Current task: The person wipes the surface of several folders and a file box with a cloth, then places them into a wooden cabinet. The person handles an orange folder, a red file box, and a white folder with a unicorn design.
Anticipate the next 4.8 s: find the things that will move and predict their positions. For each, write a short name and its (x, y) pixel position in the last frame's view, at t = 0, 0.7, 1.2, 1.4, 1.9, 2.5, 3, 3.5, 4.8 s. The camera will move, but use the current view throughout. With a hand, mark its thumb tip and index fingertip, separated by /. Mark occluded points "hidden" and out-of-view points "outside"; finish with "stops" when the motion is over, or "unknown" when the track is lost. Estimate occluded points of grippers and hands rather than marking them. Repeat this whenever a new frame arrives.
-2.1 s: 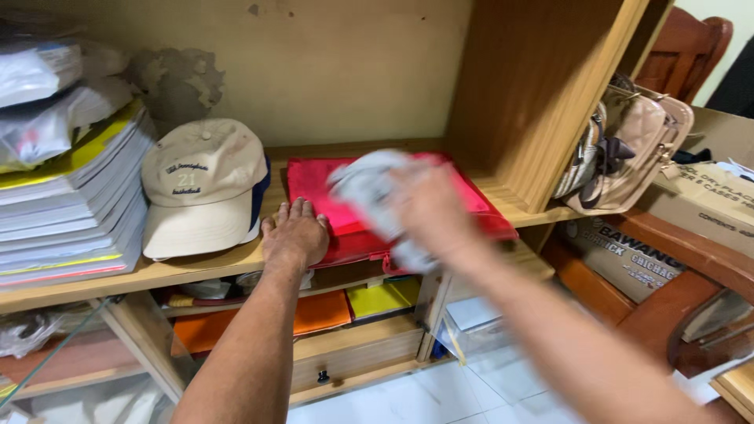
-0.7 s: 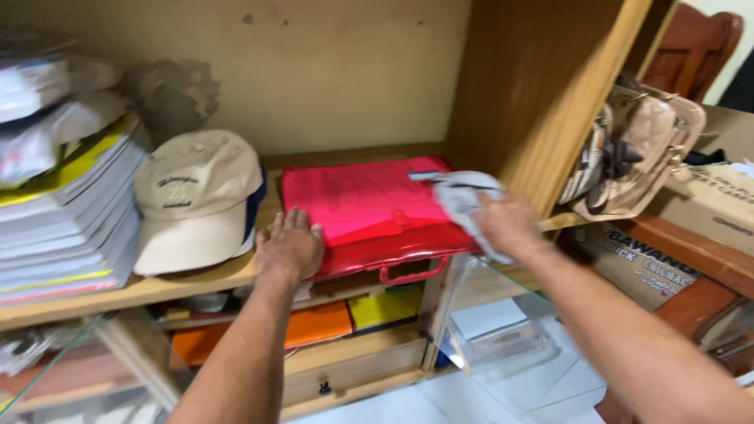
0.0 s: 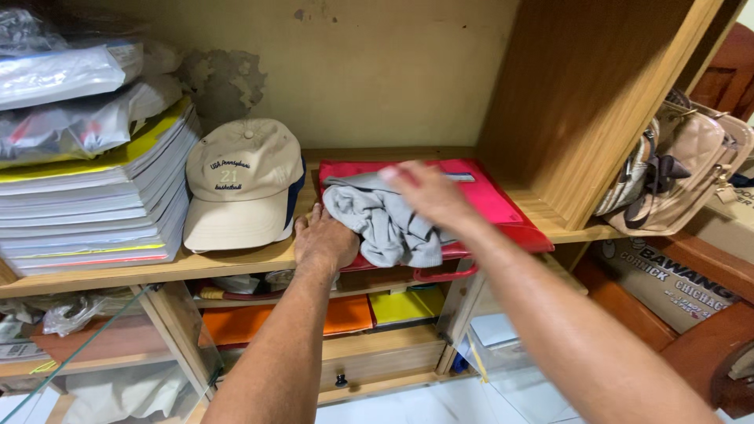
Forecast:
gray cloth: (383, 219) (400, 222) (365, 219) (353, 220) (373, 213) (350, 177) (351, 181) (387, 157) (422, 172)
left hand: (353, 229)/(344, 202) (361, 179)/(337, 166) (415, 227)/(391, 205) (391, 228)/(373, 203) (419, 217)/(398, 203) (388, 179)/(371, 159) (386, 201)/(373, 179) (387, 153)/(374, 119) (359, 189)/(350, 184)
right hand: (397, 177)/(406, 167) (462, 205)/(465, 188) (459, 206)/(462, 189) (460, 205)/(463, 189) (461, 208)/(464, 191) (461, 206)/(464, 190) (460, 208)/(462, 191) (462, 207)/(466, 193) (462, 206)/(479, 186)

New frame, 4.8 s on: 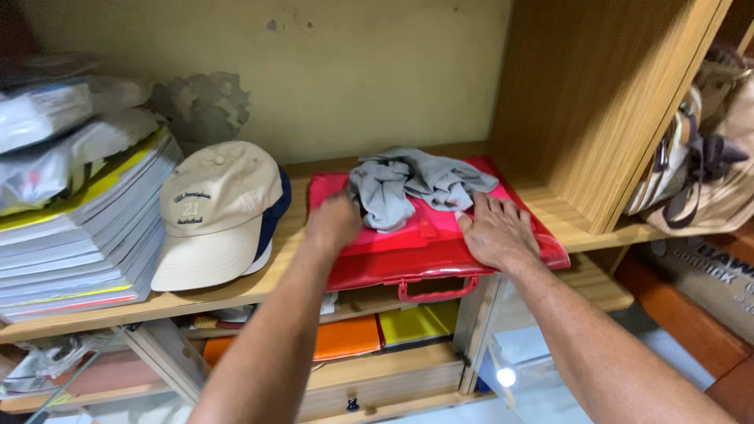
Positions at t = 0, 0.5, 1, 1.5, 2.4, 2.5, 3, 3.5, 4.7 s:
gray cloth: (415, 183) (392, 191) (469, 171) (506, 178) (457, 222) (462, 216) (507, 197) (673, 261) (449, 252)
left hand: (352, 206)/(345, 200) (358, 211)/(330, 188) (360, 211)/(334, 201) (360, 210)/(336, 201) (359, 210)/(347, 202) stops
right hand: (459, 216)/(479, 192) (399, 173)/(421, 150) (431, 182)/(446, 164) (495, 175)/(507, 159) (456, 222)/(463, 192) (450, 227)/(460, 199) (498, 207)/(518, 190) (638, 246)/(648, 216) (454, 290)/(434, 246)

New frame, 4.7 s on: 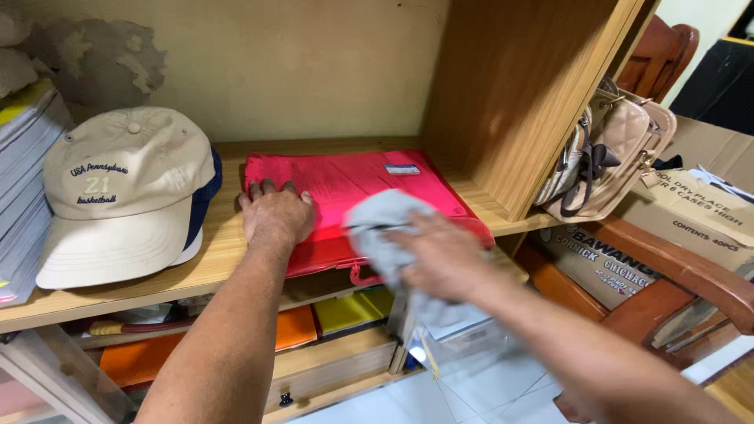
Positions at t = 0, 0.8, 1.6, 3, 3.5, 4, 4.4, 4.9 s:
gray cloth: (401, 241) (418, 203) (351, 161) (623, 258) (743, 304) outside outside outside
left hand: (305, 195)/(287, 191) (305, 194)/(288, 187) (305, 196)/(289, 188) (306, 183)/(283, 183) (751, 269)/(715, 240) outside outside/(726, 360) outside
right hand: (406, 278)/(387, 235) (399, 211)/(408, 189) (337, 178)/(346, 162) (614, 239)/(620, 235) outside outside outside outside

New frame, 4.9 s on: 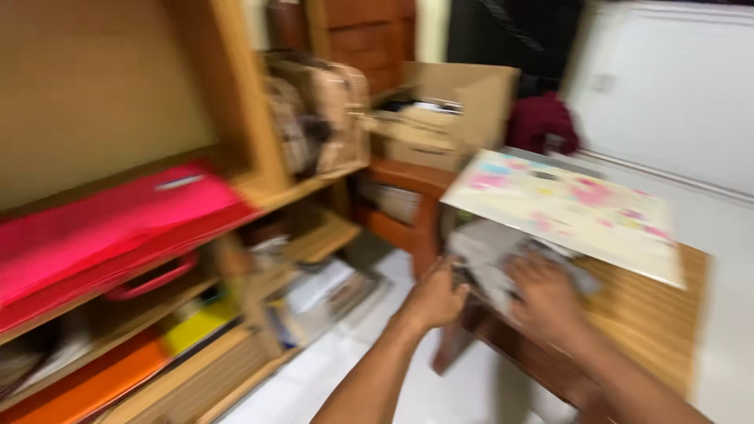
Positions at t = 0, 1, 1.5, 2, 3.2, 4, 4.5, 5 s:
red plastic file case with handle: (118, 238) (140, 230) (148, 238) (129, 261) (138, 294) outside outside (128, 417)
left hand: (464, 285)/(451, 254) outside outside outside outside outside outside outside
right hand: (514, 300)/(505, 263) (228, 207)/(255, 194) (248, 218)/(255, 217) (206, 253)/(219, 256) (219, 241)/(222, 240) (167, 348)/(171, 343) (183, 406)/(182, 382) (181, 372)/(184, 342)

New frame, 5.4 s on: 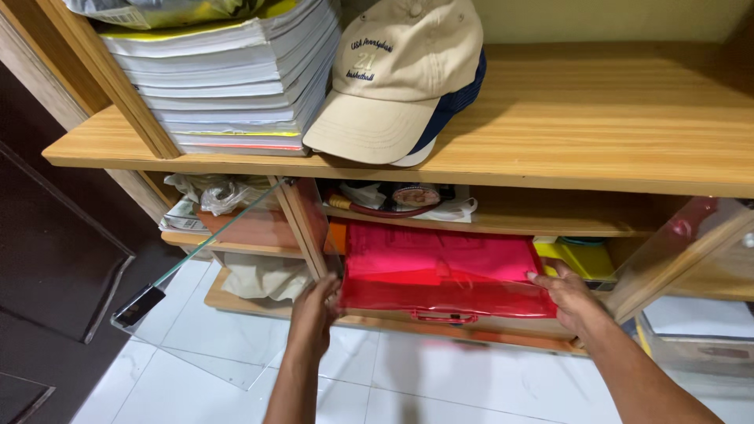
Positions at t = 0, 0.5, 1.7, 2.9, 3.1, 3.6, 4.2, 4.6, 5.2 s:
red plastic file case with handle: (443, 273) (444, 266) (424, 245) (423, 242) (422, 239) (430, 243) stops
left hand: (334, 275)/(338, 275) (362, 262)/(353, 261) (396, 260)/(392, 262) (413, 267)/(406, 252) (427, 272)/(415, 241) (428, 273)/(419, 245) (624, 286)/(627, 255) outside unknown
right hand: (529, 273)/(536, 257) (530, 282)/(534, 260) (505, 241)/(518, 233) (503, 278)/(514, 251) (504, 283)/(514, 252) (506, 284)/(514, 253) (633, 316)/(628, 298) outside unknown

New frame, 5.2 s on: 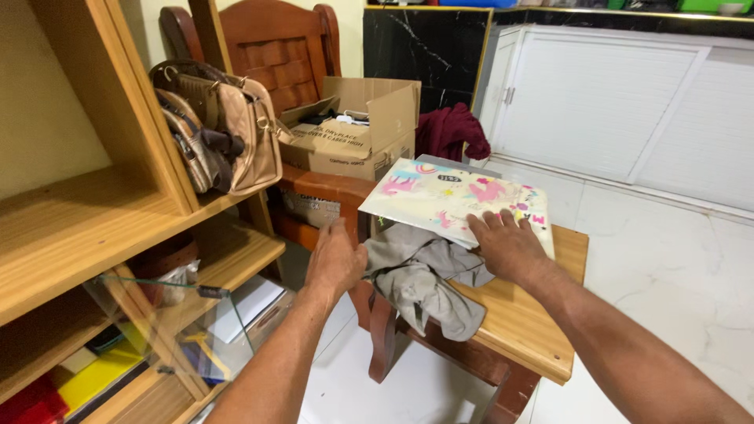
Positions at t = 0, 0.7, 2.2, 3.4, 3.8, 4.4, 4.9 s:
gray cloth: (426, 277) (426, 277) (426, 277) (426, 277) (426, 277) (433, 292) (357, 206)
white unicorn folder: (459, 203) (456, 204) (81, 218) (14, 277) (4, 291) stops
left hand: (362, 249)/(341, 218) (371, 210)/(372, 208) outside outside (273, 247)/(255, 209) (396, 300)/(400, 279) (303, 238)/(300, 202)
right hand: (496, 251)/(470, 217) (527, 232)/(535, 250) (196, 168)/(193, 158) (261, 228)/(264, 218) (369, 223)/(372, 214) (431, 323)/(423, 252) (355, 238)/(353, 206)

